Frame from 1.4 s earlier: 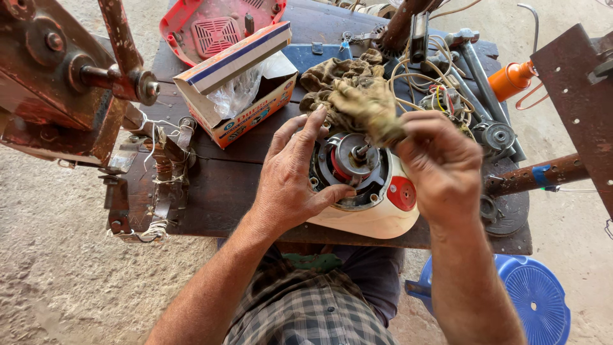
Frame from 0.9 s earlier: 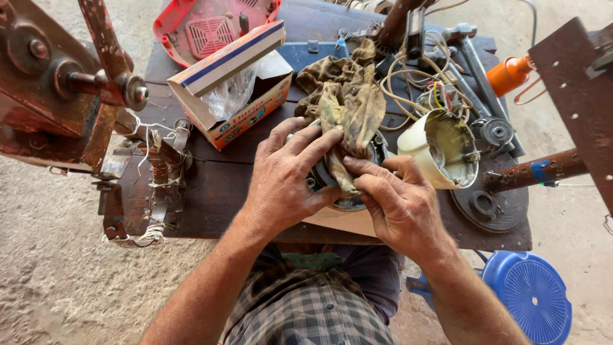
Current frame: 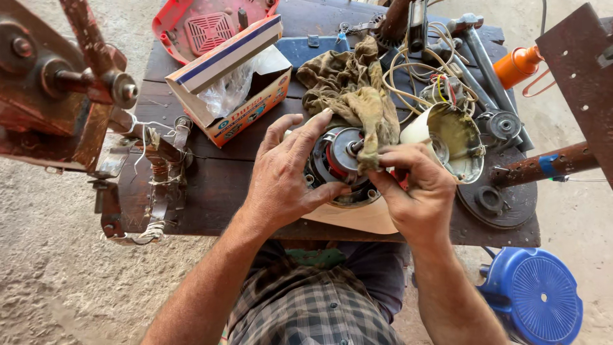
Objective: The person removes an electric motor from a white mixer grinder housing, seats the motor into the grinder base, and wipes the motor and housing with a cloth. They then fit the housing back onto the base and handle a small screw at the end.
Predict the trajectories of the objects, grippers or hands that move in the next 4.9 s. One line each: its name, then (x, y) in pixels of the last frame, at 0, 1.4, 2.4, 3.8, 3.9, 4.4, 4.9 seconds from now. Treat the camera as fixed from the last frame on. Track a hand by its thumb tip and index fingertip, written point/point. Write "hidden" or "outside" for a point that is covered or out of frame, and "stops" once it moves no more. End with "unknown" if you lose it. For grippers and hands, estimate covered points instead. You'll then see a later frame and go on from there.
dirty olive cloth rag: (352, 99) (351, 97) (338, 83) (349, 63) stops
left hand: (346, 192)/(325, 111) (342, 189)/(312, 100) (344, 192)/(308, 100) (345, 201)/(308, 104) (345, 201)/(307, 104) (340, 199)/(307, 105) (333, 199)/(307, 105)
right hand: (369, 174)/(378, 162) (372, 162)/(372, 147) (348, 154)/(332, 141) (352, 153)/(362, 141) (350, 152)/(380, 148) (340, 158)/(376, 149) (487, 175)/(495, 173)

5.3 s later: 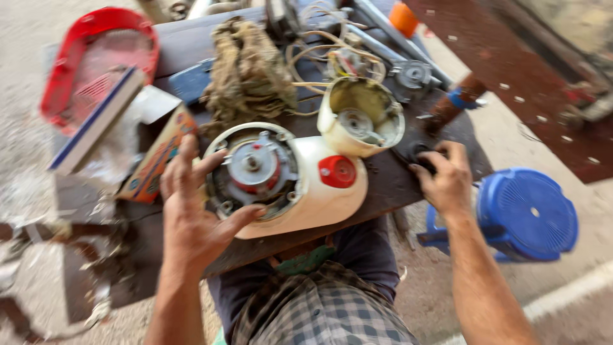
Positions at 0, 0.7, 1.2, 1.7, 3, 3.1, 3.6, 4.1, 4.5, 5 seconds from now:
black round disc washer: (418, 154) (244, 157) (253, 156) stops
left hand: (263, 211)/(185, 137) (267, 209)/(182, 133) (265, 209)/(224, 148) (261, 214)/(217, 144) (268, 173)/(236, 132) (267, 181)/(226, 125) (264, 178)/(206, 110) (138, 233)/(42, 196) (143, 248)/(67, 226) (150, 252)/(82, 227)
right hand: (413, 165)/(423, 154) (253, 178)/(249, 129) (255, 179)/(257, 133) (256, 181)/(262, 131) (322, 171)/(319, 140) (322, 172)/(319, 142) (356, 151)/(359, 122) (409, 146)/(415, 130) (401, 143)/(408, 127) (368, 156)/(382, 137)

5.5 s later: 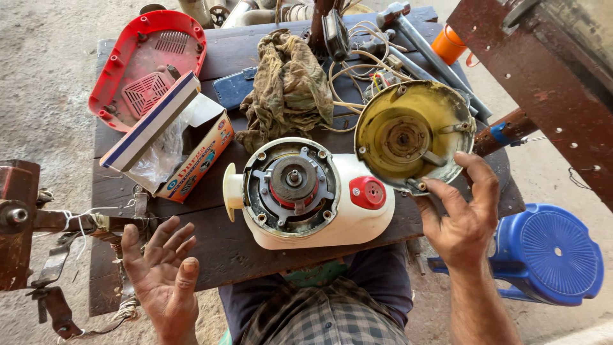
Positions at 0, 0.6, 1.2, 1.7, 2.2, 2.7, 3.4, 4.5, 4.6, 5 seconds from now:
cream plastic motor housing: (414, 137) (422, 192) (454, 191) (461, 168) (453, 189) (333, 174) (276, 189) (268, 186) (269, 185) (276, 184)
left hand: (192, 261)/(127, 227) (356, 294)/(339, 254) (390, 202)/(402, 213) (411, 261)/(393, 206) (350, 310)/(348, 272) (356, 319)/(311, 237) (319, 300)/(311, 269) (298, 283)/(293, 262) (296, 281)/(292, 260) (261, 271)/(250, 251)
right hand: (413, 195)/(429, 181) (470, 209)/(475, 193) (455, 248)/(519, 170) (501, 197)/(501, 148) (543, 210)/(502, 144) (359, 229)/(359, 111) (318, 223)/(256, 130) (295, 219)/(243, 119) (291, 221)/(251, 121) (321, 206)/(290, 103)

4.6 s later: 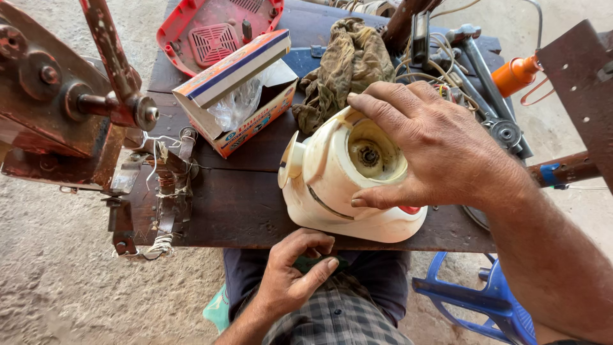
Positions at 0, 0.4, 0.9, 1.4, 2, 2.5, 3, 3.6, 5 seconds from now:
cream plastic motor housing: (356, 161) (368, 161) (365, 164) (382, 165) (375, 167) (380, 169) (377, 161) (372, 171) (352, 171)
left hand: (334, 261)/(332, 242) (309, 243)/(301, 221) (311, 202)/(325, 124) (328, 220)/(324, 133) (350, 236)/(314, 141) (356, 239)/(323, 126) (373, 223)/(339, 132) (351, 231)/(329, 123) (291, 161)/(292, 105)
right hand: (362, 201)/(356, 95) (405, 194)/(411, 86) (411, 192)/(406, 155) (455, 174)/(415, 130) (441, 149)/(386, 112) (432, 170)/(390, 117) (428, 146)/(385, 104) (424, 146)/(380, 118) (358, 215)/(355, 109)

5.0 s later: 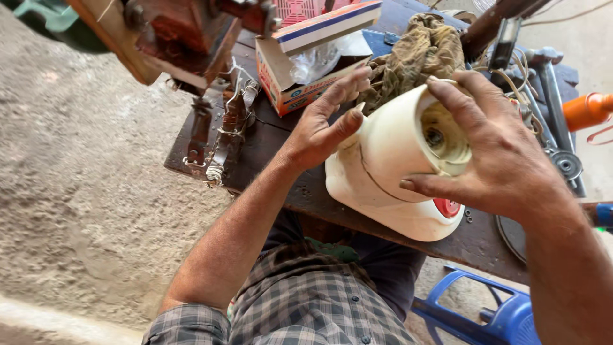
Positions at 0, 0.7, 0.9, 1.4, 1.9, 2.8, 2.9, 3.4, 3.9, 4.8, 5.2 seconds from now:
cream plastic motor housing: (414, 142) (401, 136) (403, 135) (405, 131) (399, 131) (411, 134) (428, 133) (445, 133) (444, 126) (450, 143) (450, 143)
left hand: (357, 118)/(366, 71) (330, 125)/(344, 96) (319, 131)/(332, 105) (315, 139)/(329, 114) (313, 139)/(328, 114) (374, 183)/(363, 83) (409, 203)/(414, 75) (446, 185)/(473, 46) (448, 184)/(471, 46) (412, 168)/(424, 46) (392, 92)/(386, 25)
right hand: (406, 187)/(434, 81) (404, 183)/(420, 81) (409, 184)/(419, 80) (414, 184)/(420, 76) (412, 181)/(408, 77) (447, 103)/(452, 65) (464, 96)/(471, 74) (456, 147)/(433, 133) (454, 157)/(431, 134) (521, 143)/(523, 129) (445, 79)/(476, 55)

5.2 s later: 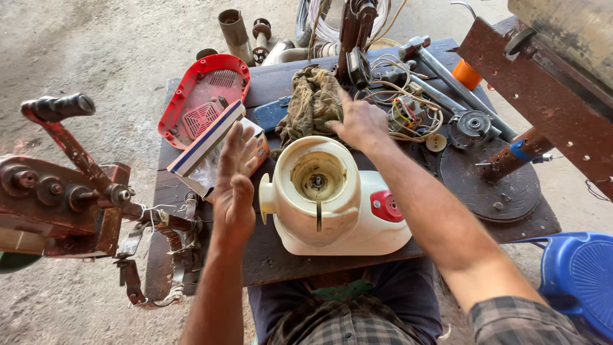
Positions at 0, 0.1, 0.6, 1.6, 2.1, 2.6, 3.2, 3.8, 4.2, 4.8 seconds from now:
dirty olive cloth rag: (313, 103) (313, 102) (340, 176) (362, 197) (338, 118) (281, 174) (351, 146) (334, 161) (326, 163) (325, 158)
cream plastic motor housing: (316, 190) (316, 190) (316, 190) (316, 186) (315, 194) (314, 188) (312, 181) (295, 201) (292, 201) (290, 196)
left hand: (239, 186)/(233, 128) (245, 208)/(224, 144) (327, 189)/(310, 133) (290, 169)/(287, 133) (276, 170)/(273, 135) (360, 242)/(370, 214) (363, 234)/(368, 213) (345, 212)/(292, 162) (342, 214)/(274, 159) (337, 213)/(254, 155)
right hand: (327, 119)/(339, 89) (331, 109)/(334, 96) (367, 221)/(367, 181) (351, 248)/(347, 237) (343, 131)/(334, 125) (266, 237)/(271, 224) (379, 185)/(373, 166) (317, 185)/(322, 160) (315, 201)/(336, 188) (299, 178)/(319, 170)

